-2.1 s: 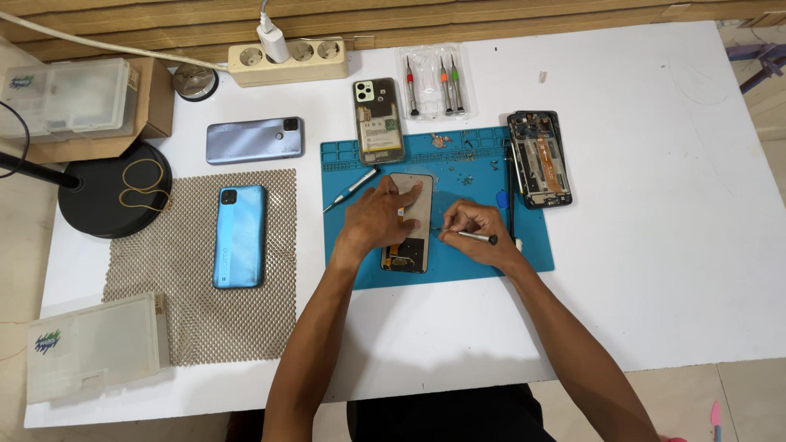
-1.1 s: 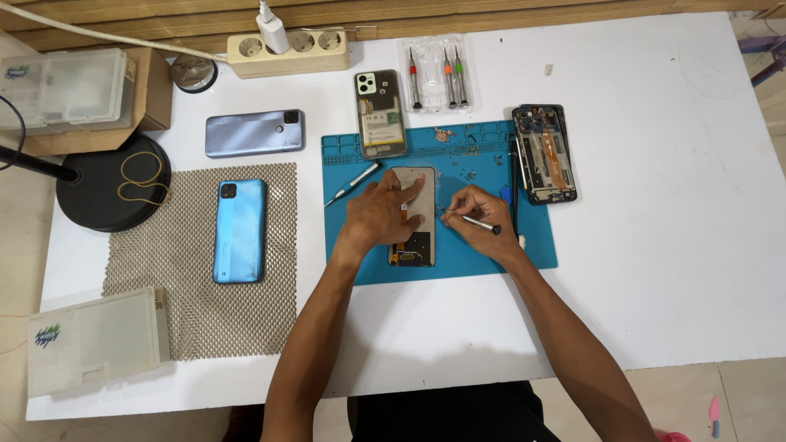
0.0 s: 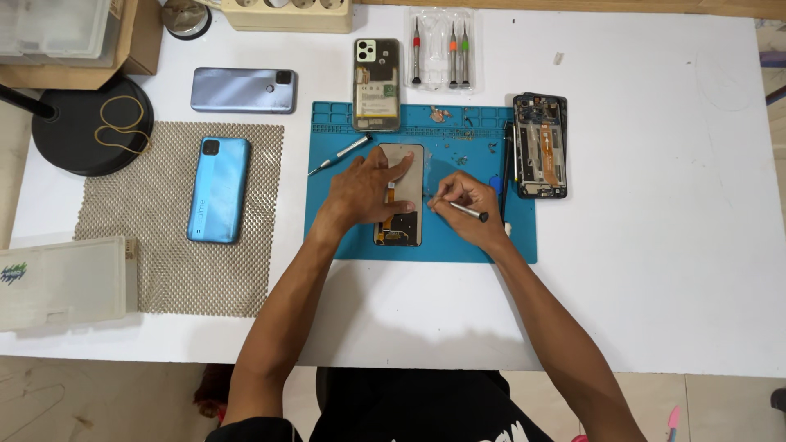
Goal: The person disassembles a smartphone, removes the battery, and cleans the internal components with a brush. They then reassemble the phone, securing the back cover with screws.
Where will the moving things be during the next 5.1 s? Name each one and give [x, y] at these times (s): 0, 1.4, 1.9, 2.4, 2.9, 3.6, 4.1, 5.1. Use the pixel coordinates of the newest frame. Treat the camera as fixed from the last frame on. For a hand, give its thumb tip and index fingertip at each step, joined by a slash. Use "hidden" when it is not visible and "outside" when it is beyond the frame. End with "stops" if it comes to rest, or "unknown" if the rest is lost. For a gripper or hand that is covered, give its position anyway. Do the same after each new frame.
left hand: [414, 214]/[410, 160] [408, 239]/[409, 157] stops

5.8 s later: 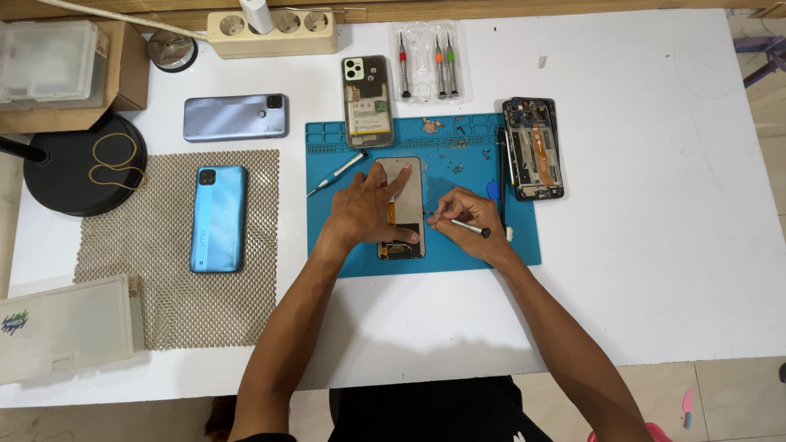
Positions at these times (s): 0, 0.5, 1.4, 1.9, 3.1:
silver screwdriver with yellow band: [459, 223] [477, 217] [455, 209] stops
black brush with white bristles: [502, 194] [502, 194] [500, 193] [491, 182] [492, 141]
left hand: [415, 250]/[404, 174] [413, 250]/[405, 173] [421, 243]/[381, 163] [419, 241]/[377, 161] [407, 241]/[366, 196]
right hand: [435, 220]/[452, 224] [449, 204]/[459, 209] [488, 193]/[495, 189] [488, 198]/[496, 184] [490, 127]/[474, 122]

